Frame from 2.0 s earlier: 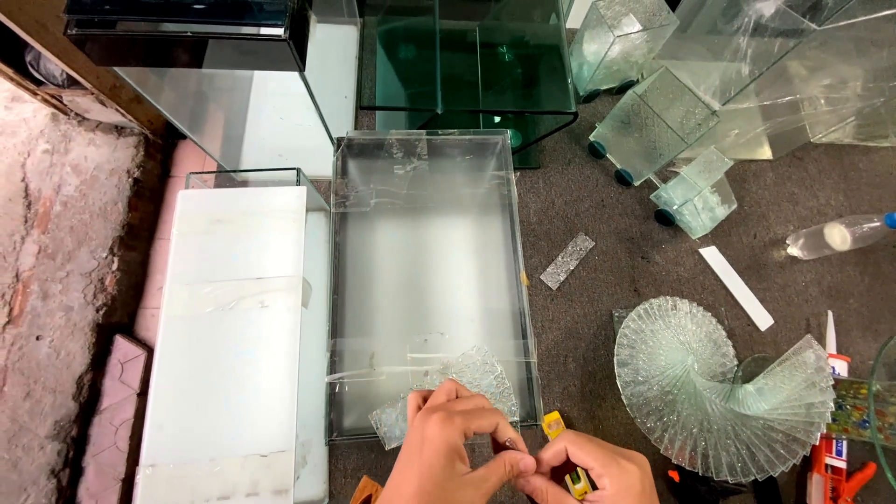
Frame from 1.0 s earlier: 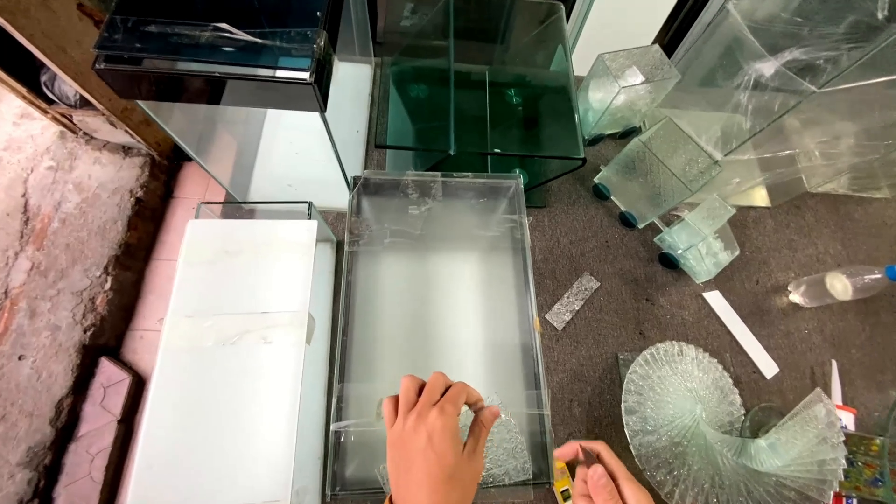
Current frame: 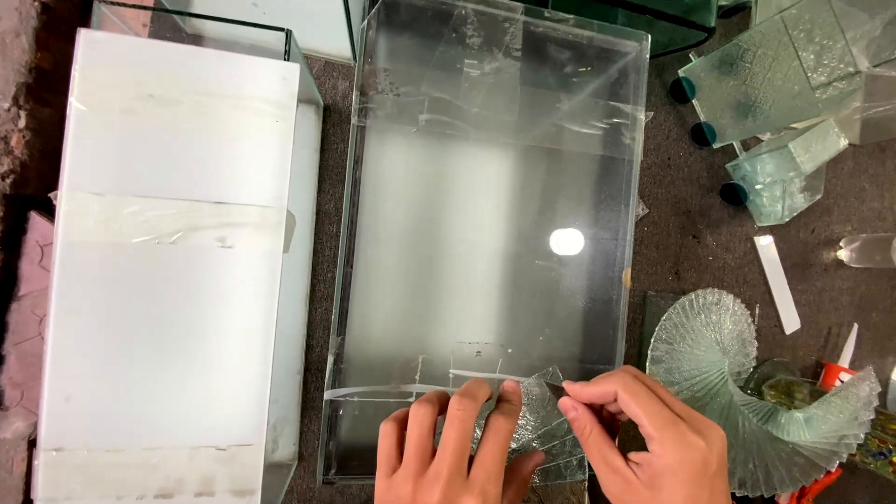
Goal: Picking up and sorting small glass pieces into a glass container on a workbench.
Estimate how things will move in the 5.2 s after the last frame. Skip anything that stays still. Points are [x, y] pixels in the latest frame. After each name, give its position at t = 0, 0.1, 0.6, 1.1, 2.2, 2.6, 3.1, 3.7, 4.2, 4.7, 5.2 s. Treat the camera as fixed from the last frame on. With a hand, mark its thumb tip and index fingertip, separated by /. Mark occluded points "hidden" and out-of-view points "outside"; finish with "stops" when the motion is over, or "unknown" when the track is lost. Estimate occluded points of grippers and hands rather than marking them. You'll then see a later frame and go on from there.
fan-shaped stack of textured glass strips: [532, 437] [530, 435] [531, 431] [533, 430] [533, 428] [535, 428] [536, 428] [535, 429] [546, 437] [546, 459] outside
small dark cutter blade: [557, 391] [560, 387] [562, 401] [563, 405] [562, 403] [561, 399] [562, 403] [632, 384] hidden hidden hidden
left hand: [538, 434]/[507, 391] [541, 438]/[507, 390] [536, 436]/[507, 388] [537, 437]/[509, 387] [531, 430]/[508, 389] [532, 430]/[509, 388] [531, 429]/[508, 388] [532, 433]/[511, 390] [525, 434]/[548, 410] [561, 481]/[524, 412] outside
right hand: [573, 394]/[569, 396] [572, 391]/[571, 396] [577, 397]/[577, 411] [577, 401]/[576, 414] [575, 402]/[576, 413] [575, 401]/[575, 413] [574, 403]/[577, 417] [644, 393]/[641, 387] [613, 417]/[613, 393] [548, 425]/[553, 414] outside/[618, 503]

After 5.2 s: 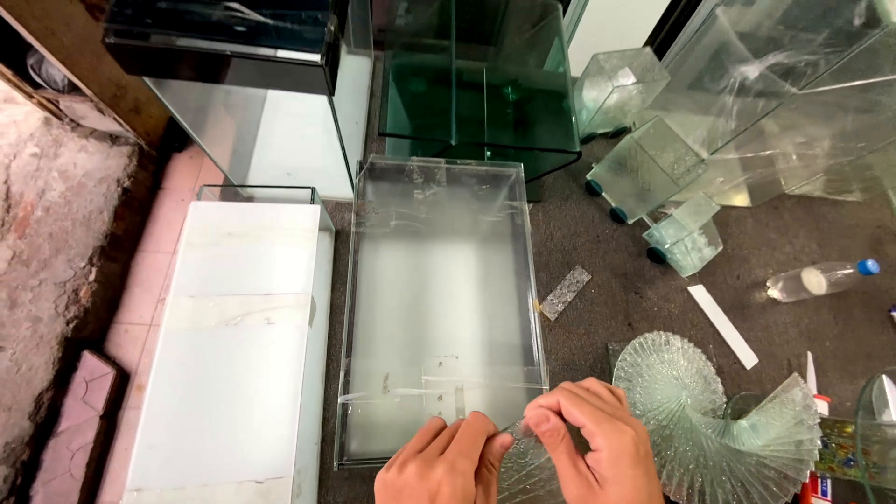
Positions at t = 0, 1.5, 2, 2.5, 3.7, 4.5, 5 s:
fan-shaped stack of textured glass strips: [524, 465] outside outside outside outside outside outside
left hand: [504, 425]/[480, 450] outside outside outside outside outside outside
right hand: [537, 411]/[527, 428] outside outside outside outside outside outside

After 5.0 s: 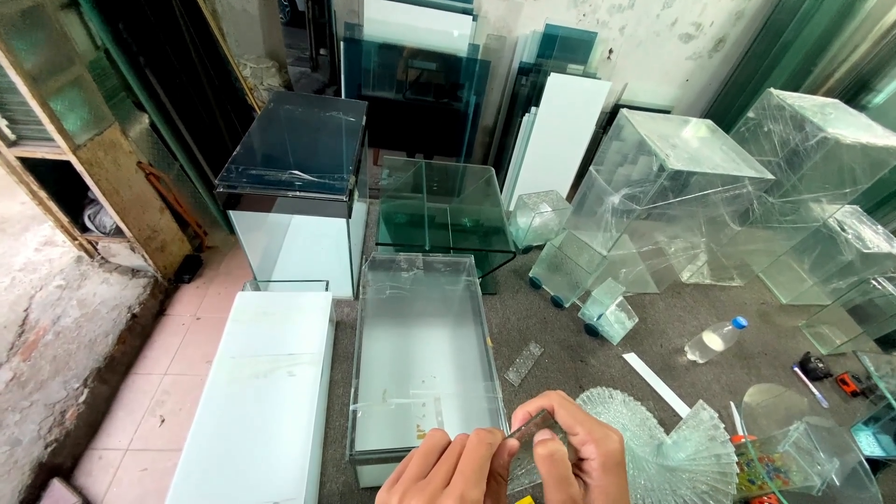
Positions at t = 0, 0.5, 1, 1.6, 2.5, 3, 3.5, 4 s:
fan-shaped stack of textured glass strips: [526, 459] [524, 458] [522, 463] [530, 468] [513, 488] [507, 481] [496, 476] [500, 475]
left hand: [506, 429]/[490, 462] [502, 429]/[488, 458] [500, 424]/[485, 456] [494, 433]/[488, 455] [515, 440]/[500, 459] [488, 446]/[509, 449] [470, 458]/[487, 457] [469, 450]/[487, 450]
right hand: [542, 436]/[516, 440] [540, 436]/[511, 438] [531, 411]/[515, 433] [569, 389]/[540, 434] [515, 470]/[512, 466] [515, 469]/[517, 456] [505, 469]/[505, 454] [502, 467]/[505, 449]

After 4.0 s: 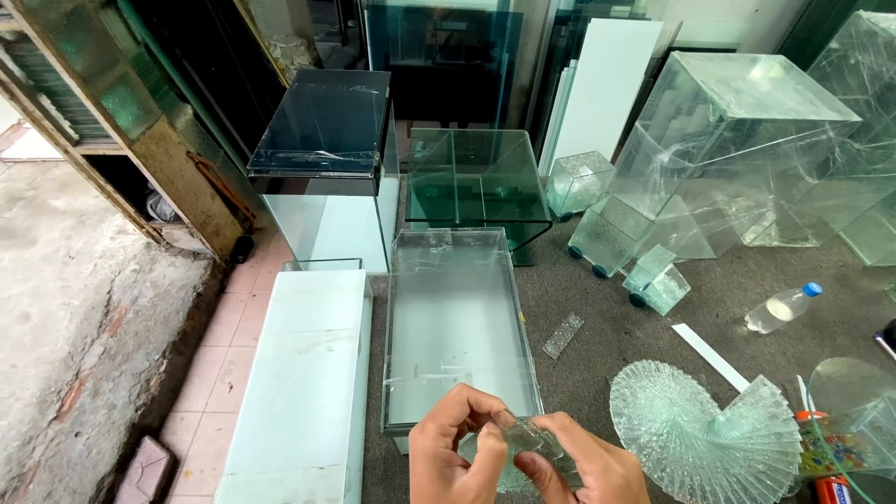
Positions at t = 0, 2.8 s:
fan-shaped stack of textured glass strips: [522, 455] [554, 463]
left hand: [489, 430]/[507, 430] [515, 406]/[520, 405]
right hand: [526, 446]/[530, 428] [561, 467]/[558, 471]

